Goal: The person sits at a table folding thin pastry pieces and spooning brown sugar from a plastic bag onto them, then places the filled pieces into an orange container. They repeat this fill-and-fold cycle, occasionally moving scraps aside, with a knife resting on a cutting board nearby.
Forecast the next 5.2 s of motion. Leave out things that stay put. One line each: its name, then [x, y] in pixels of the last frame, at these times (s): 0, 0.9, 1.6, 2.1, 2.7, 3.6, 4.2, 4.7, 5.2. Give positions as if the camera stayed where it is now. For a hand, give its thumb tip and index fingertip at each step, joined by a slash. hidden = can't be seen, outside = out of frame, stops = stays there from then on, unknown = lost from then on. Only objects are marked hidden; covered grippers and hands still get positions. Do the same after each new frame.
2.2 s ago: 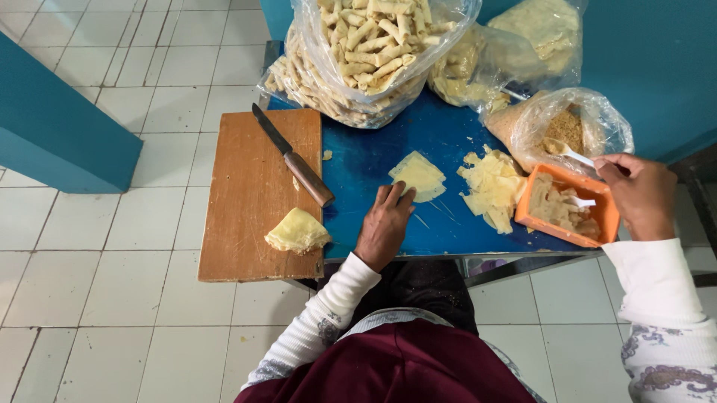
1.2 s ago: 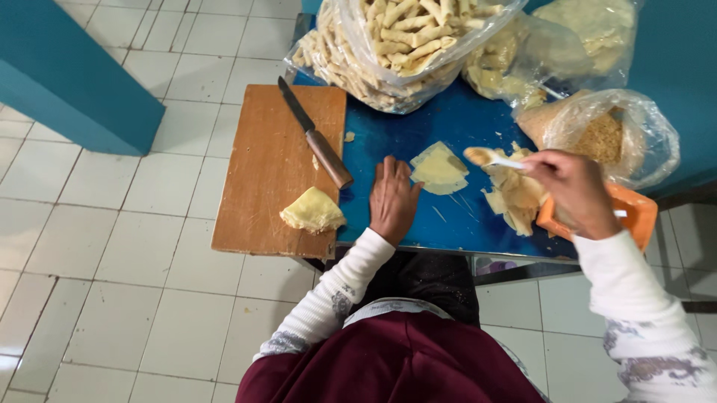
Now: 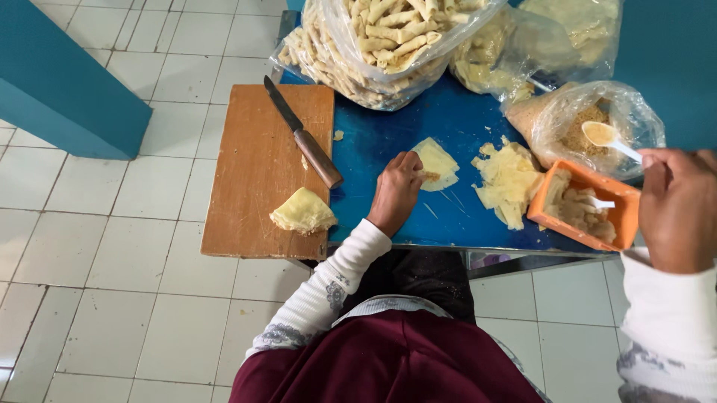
white plastic sugar spoon: [614, 142] [591, 140] stops
thin pastry wrapper: [434, 165] [434, 159] [431, 155] [431, 156] [430, 155] [427, 155] [429, 151] [429, 144] hidden
left hand: [422, 177]/[416, 170] [419, 179]/[422, 166] [413, 170]/[422, 163] [424, 172]/[423, 166] [419, 167]/[424, 157] [408, 177]/[420, 162] [416, 178]/[421, 163] [417, 187]/[425, 169] [424, 158]/[409, 143]
right hand: [653, 179]/[645, 174] [448, 190]/[454, 172] [439, 168]/[441, 160] [435, 172]/[435, 166] [433, 167]/[434, 161] [434, 163]/[433, 159] [441, 164]/[427, 144] [432, 140]/[425, 111] outside

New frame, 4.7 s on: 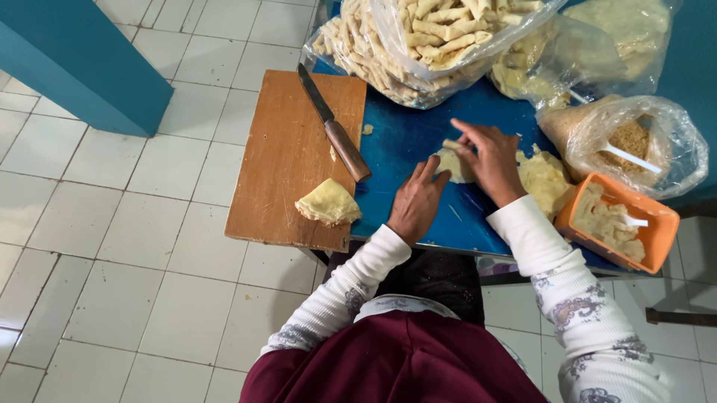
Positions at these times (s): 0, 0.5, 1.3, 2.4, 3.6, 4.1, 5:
white plastic sugar spoon: [627, 157] [623, 153] [618, 147] [628, 164] [465, 205] [497, 198] [624, 162]
thin pastry wrapper: hidden [460, 159] [467, 167] [444, 199] stops
small stack of pastry wrappers: [455, 165] [455, 165] [471, 169] [447, 203] stops
left hand: [437, 188]/[446, 171] [446, 159]/[433, 144] [460, 144]/[460, 138] [427, 201]/[419, 175] [419, 205]/[418, 179] [426, 201]/[423, 170] [440, 224]/[439, 189]
right hand: [457, 143]/[453, 112] outside [646, 166]/[642, 166] [658, 181]/[657, 176] [492, 208]/[492, 207] [525, 205]/[525, 207] [470, 214]/[476, 206]

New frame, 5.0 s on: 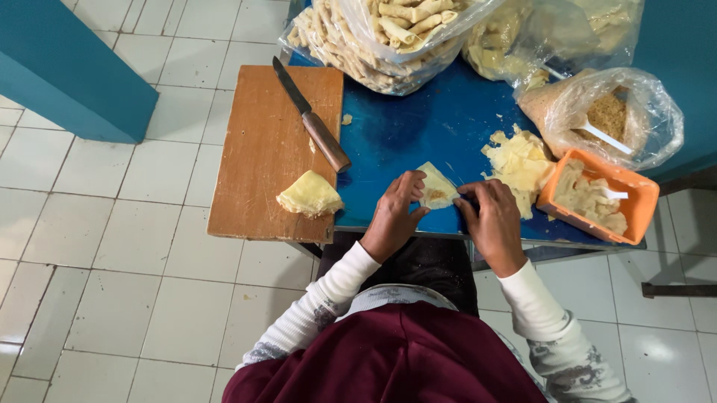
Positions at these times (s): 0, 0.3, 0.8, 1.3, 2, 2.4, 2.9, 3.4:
thin pastry wrapper: [435, 187] [434, 187] [436, 187] [432, 185] [431, 181] [431, 182] [431, 180] [424, 178]
left hand: [428, 211]/[425, 176] [429, 212]/[425, 178] [431, 213]/[429, 182] [433, 214]/[428, 190] [420, 182]/[423, 182] [427, 193]/[422, 187] [426, 183]/[419, 184] [414, 191]/[407, 177]
right hand: [458, 199]/[463, 191] [461, 195]/[464, 194] [457, 194]/[463, 193] [450, 203]/[445, 192] [440, 187]/[437, 179] [435, 195]/[437, 187] [438, 189]/[437, 180] [443, 187]/[429, 165]

